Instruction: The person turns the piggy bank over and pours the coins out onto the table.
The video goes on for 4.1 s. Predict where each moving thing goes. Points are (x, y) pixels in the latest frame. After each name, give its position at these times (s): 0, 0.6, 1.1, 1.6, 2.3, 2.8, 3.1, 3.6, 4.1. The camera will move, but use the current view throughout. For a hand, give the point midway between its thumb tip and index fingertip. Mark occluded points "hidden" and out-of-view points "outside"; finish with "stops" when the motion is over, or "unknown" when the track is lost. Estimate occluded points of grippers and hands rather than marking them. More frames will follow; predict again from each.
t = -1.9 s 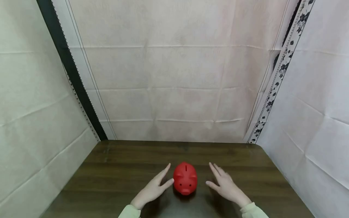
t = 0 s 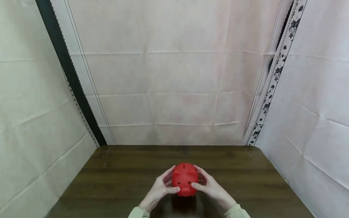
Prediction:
red piggy bank: (185, 179) (186, 184) (187, 175) (189, 167) (190, 167) (196, 170) (194, 172) (190, 177) (192, 179)
black round plug: hidden hidden hidden hidden hidden (197, 158) (195, 164) (190, 168) (192, 171)
left hand: (177, 175) (179, 175) (176, 167) (178, 163) (180, 170) (185, 172) (186, 174) (184, 178) (189, 177)
right hand: (191, 174) (188, 177) (202, 165) (192, 178) (197, 172) (203, 171) (200, 175) (198, 177) (201, 180)

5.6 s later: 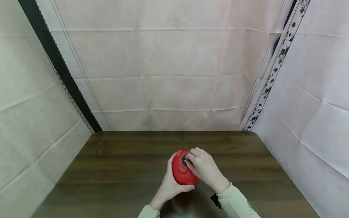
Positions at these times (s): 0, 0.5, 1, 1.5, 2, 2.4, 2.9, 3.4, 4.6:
red piggy bank: (185, 169) (187, 169) (188, 173) (191, 176) (192, 174) (193, 177) (191, 173) (189, 171) (187, 173)
black round plug: (186, 160) (189, 161) (190, 165) (193, 169) (195, 166) (195, 168) (208, 152) (214, 174) (217, 178)
left hand: (184, 167) (186, 168) (188, 171) (190, 173) (191, 171) (190, 173) (187, 170) (186, 169) (184, 171)
right hand: (184, 163) (187, 163) (189, 165) (191, 170) (193, 168) (194, 167) (206, 153) (213, 173) (188, 156)

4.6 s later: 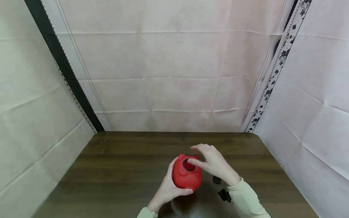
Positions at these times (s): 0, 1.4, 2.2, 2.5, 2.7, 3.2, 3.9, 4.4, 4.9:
red piggy bank: (187, 173) (176, 156) (180, 159) (178, 170) (181, 156) (180, 170) (180, 164) stops
coin: hidden hidden hidden hidden hidden (182, 201) (132, 200) stops
left hand: (184, 171) (178, 167) (170, 159) (171, 163) (172, 154) (172, 163) stops
right hand: (188, 156) (183, 148) (185, 156) (183, 164) (186, 154) (185, 163) stops

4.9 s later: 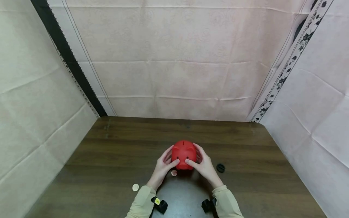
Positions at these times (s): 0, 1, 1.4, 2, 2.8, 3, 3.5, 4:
red piggy bank: (184, 155) (185, 143) (185, 143) (186, 143) (188, 134) (190, 137) (192, 137) (193, 139)
coin: hidden (185, 160) (192, 172) stops
left hand: (175, 152) (177, 143) (177, 139) (178, 138) (181, 133) (183, 135) (184, 137) (186, 138)
right hand: (188, 152) (188, 142) (189, 138) unknown

